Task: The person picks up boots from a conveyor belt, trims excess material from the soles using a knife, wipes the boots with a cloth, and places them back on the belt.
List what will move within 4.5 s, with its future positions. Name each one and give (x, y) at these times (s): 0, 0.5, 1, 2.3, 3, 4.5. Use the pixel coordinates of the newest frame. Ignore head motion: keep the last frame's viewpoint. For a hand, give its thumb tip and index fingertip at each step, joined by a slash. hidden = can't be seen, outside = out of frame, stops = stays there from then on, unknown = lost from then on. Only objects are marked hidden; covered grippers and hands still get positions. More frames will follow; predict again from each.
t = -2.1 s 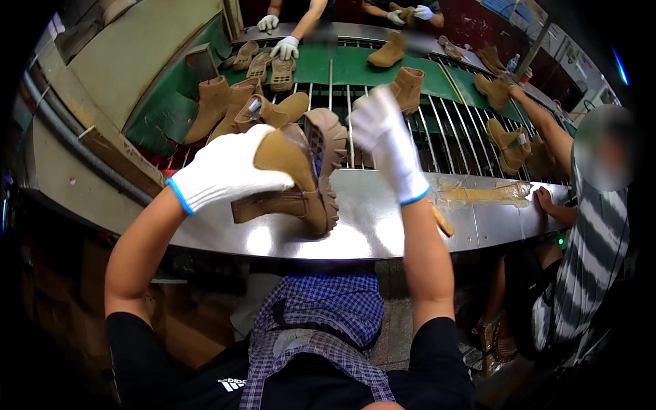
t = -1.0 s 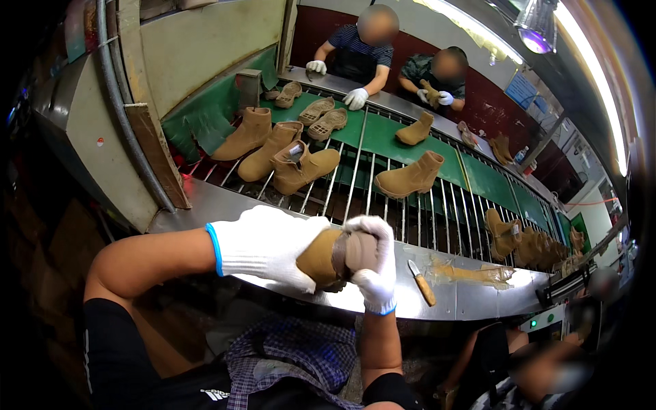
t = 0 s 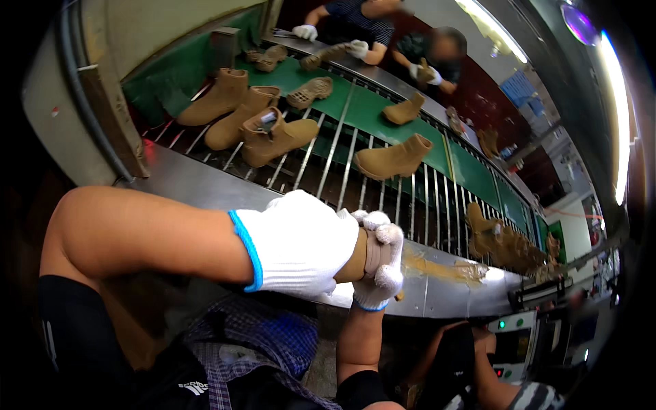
tan ankle boot with lug sole: (357, 256) (328, 260) (285, 205) (284, 246) (290, 241) (280, 253)
wooden-handled knife: (400, 295) (400, 295) (400, 295) (253, 255) (261, 258) (324, 234)
left hand: (331, 282)/(316, 247) (330, 305)/(346, 261) (287, 215)/(255, 173) (271, 263)/(252, 222) (269, 261)/(272, 217) (308, 243)/(313, 191)
right hand: (379, 280)/(379, 238) (374, 290)/(378, 275) (386, 276)/(399, 261) (271, 273)/(287, 266) (276, 275)/(290, 269) (314, 240)/(328, 237)

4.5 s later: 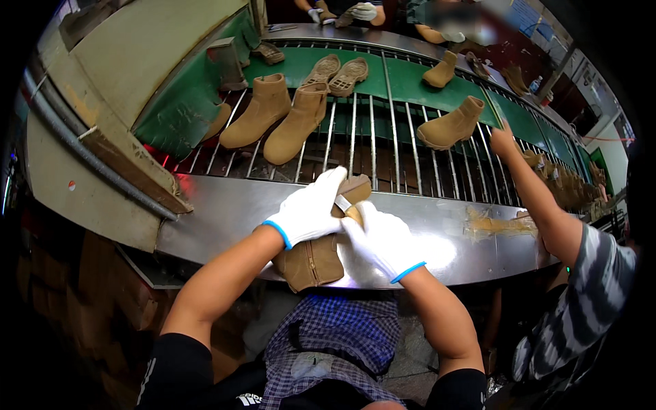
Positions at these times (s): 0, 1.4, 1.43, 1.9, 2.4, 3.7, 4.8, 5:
tan ankle boot with lug sole: (320, 241) (317, 238) (316, 238) (339, 246) (340, 256) (357, 254) (346, 259) (337, 262)
wooden-handled knife: (350, 211) (408, 213) (406, 216) (422, 223) (357, 268) (396, 239) (383, 236) (369, 240)
left hand: (346, 225)/(340, 170) (356, 210)/(350, 170) (357, 208)/(353, 169) (305, 256)/(306, 190) (315, 259)/(314, 211) (351, 254)/(346, 201) (366, 245)/(366, 195) (363, 245)/(365, 201)
right hand: (351, 220)/(367, 214) (401, 220)/(411, 213) (399, 223)/(411, 214) (406, 228)/(406, 223) (363, 282)/(364, 252) (398, 253)/(399, 233) (380, 247)/(381, 232) (366, 255)/(373, 232)

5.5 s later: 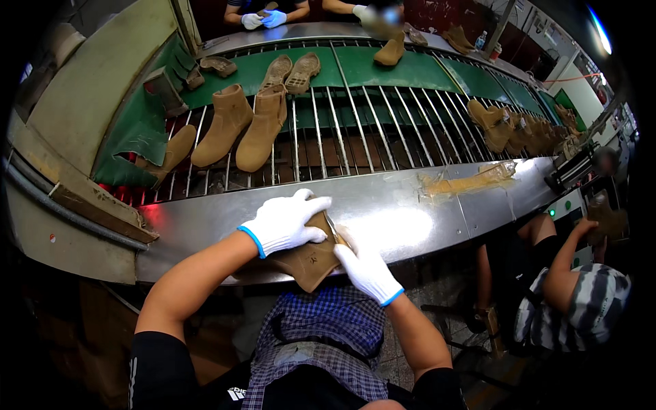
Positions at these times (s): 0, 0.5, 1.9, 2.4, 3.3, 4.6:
tan ankle boot with lug sole: (304, 256) (291, 245) (292, 241) (290, 244) (292, 230) (364, 97)
wooden-handled knife: (337, 235) (336, 248) (306, 232) (338, 212) (381, 218) (381, 218)
brown rubber sole: (277, 72) (277, 72) (277, 72) (277, 72) (277, 72) (301, 73)
brown rubber sole: (302, 73) (302, 73) (302, 73) (302, 73) (302, 73) (320, 65)
left hand: (321, 238)/(325, 203) (277, 222)/(286, 197) (249, 222)/(258, 207) (227, 234)/(224, 211) (241, 267)/(215, 233) (234, 252)/(225, 240)
right hand: (341, 249)/(339, 229) (340, 266)/(337, 239) (313, 251)/(304, 225) (339, 230)/(337, 204) (257, 259)/(224, 226) (306, 99)/(304, 87)

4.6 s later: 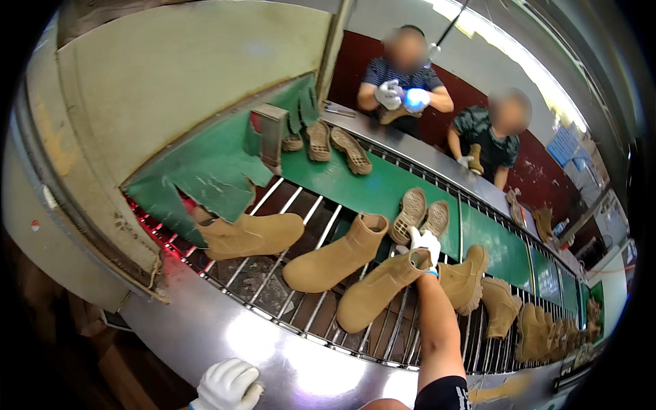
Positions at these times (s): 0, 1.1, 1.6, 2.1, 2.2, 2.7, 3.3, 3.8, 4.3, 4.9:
brown rubber sole: (409, 214) (258, 377) (190, 310) (172, 301) stops
brown rubber sole: (435, 222) (314, 398) (310, 395) (300, 394) (304, 391) (296, 394) outside stops
tan suede boot upper: (381, 290) (381, 290) (381, 290) (381, 290) (381, 290) (379, 289) outside outside stops
tan suede boot upper: (336, 256) (336, 256) (336, 256) (336, 256) (336, 256) (336, 256) (336, 256) (336, 256) (340, 250) (374, 229)
left hand: (256, 385)/(254, 373) outside/(249, 406) (191, 368)/(180, 353) (274, 390)/(264, 370) (278, 393)/(267, 373) (277, 396)/(270, 385) outside/(301, 396) outside/(352, 402) (310, 262)/(304, 266) (338, 231)/(324, 218)
right hand: (396, 241)/(400, 228) outside/(294, 404) outside/(305, 399) outside/(323, 396) (342, 377)/(361, 350) (394, 271)/(410, 270) outside outside outside outside

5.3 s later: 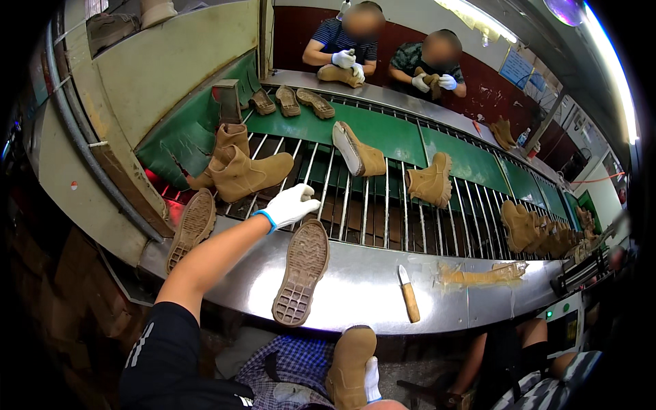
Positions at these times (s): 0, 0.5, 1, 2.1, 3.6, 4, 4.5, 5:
brown rubber sole: (301, 272) (295, 280) (308, 369) (329, 338) (288, 365) (311, 359) (303, 349) (276, 348)
tan suede boot upper: (351, 367) (355, 360) (366, 367) (337, 377) (317, 390) (317, 394) (313, 385) (305, 380)
left hand: (318, 205)/(310, 193) (321, 229)/(308, 225) (350, 309)/(357, 288) (328, 371)/(339, 327) (316, 350)/(318, 341) (338, 345)/(346, 333) (332, 339)/(341, 320) (331, 318)/(334, 307)
right hand: (376, 349)/(347, 343) (379, 349)/(347, 346) (384, 351)/(349, 344) (348, 359)/(328, 355) (339, 374)/(348, 328) (339, 379)/(351, 333) (337, 362)/(364, 303) (331, 349)/(343, 303)

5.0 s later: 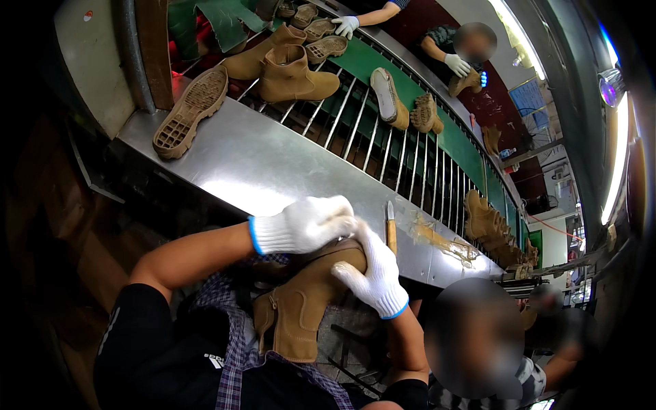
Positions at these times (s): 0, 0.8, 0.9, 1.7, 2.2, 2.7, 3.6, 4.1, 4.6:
brown rubber sole: (330, 249) (322, 252) (318, 250) (308, 255) (323, 238) (312, 248) (302, 232) (303, 255) (313, 233)
tan suede boot upper: (302, 300) (299, 300) (299, 301) (295, 296) (291, 295) (290, 297) (264, 268) (268, 266) (272, 271)
left hand: (347, 231)/(349, 220) (349, 233)/(349, 227) (335, 240)/(339, 232) (355, 229)/(347, 218) (303, 245)/(322, 218) (297, 259)/(331, 235) (276, 230)/(293, 198) (285, 237)/(296, 208) (316, 212)/(305, 210)
right hand: (333, 267)/(357, 219) (327, 271)/(352, 216) (333, 270)/(349, 224) (325, 264)/(348, 216) (321, 268)/(354, 210) (326, 266)/(338, 230) (292, 259)/(312, 224) (304, 221)/(303, 214) (312, 244)/(317, 220)

